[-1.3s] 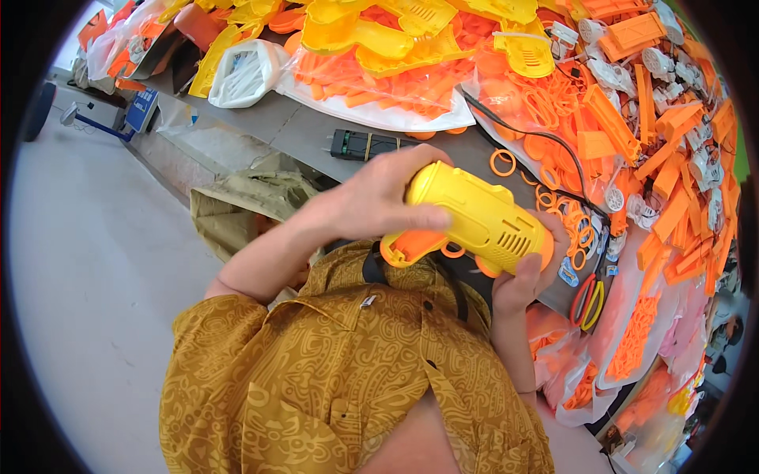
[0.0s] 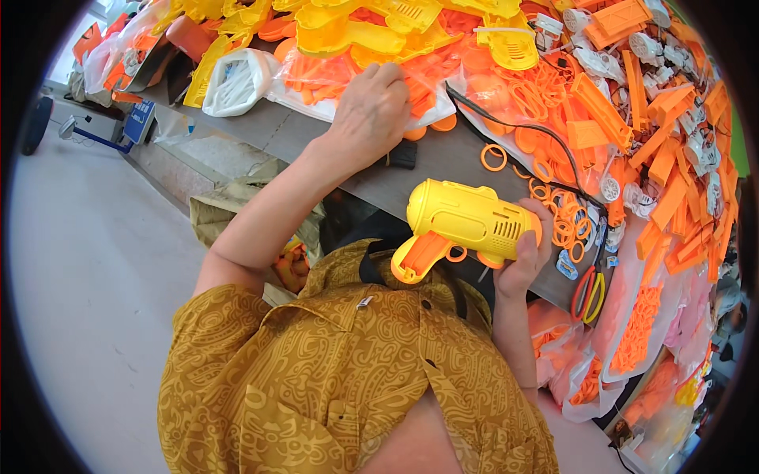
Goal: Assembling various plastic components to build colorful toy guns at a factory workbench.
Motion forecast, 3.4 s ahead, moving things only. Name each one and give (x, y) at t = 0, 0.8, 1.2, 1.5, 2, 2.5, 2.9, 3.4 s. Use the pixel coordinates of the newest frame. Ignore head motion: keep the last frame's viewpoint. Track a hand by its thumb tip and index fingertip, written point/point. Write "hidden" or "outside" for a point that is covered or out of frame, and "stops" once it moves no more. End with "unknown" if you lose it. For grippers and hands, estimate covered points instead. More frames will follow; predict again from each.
yellow and orange toy gun: (470, 222) (462, 228) (463, 227) (468, 220) (471, 213) (479, 217) (465, 219) (467, 190)
small orange plastic sight strip: hidden (442, 180) (438, 189) (466, 181) (471, 183) (479, 182) (467, 191) hidden
left hand: (404, 103)/(399, 99) (427, 187)/(455, 171) (425, 214)/(451, 180) (458, 247)/(467, 170) (457, 235)/(471, 173) (448, 263)/(468, 166) (454, 236)/(474, 179) (465, 233)/(460, 160)
right hand: (528, 232)/(526, 202) (510, 235)/(518, 189) (512, 220)/(513, 185) (518, 214)/(521, 182) (518, 208)/(517, 180) (541, 226)/(536, 193) (498, 227)/(516, 192) (600, 301)/(633, 269)

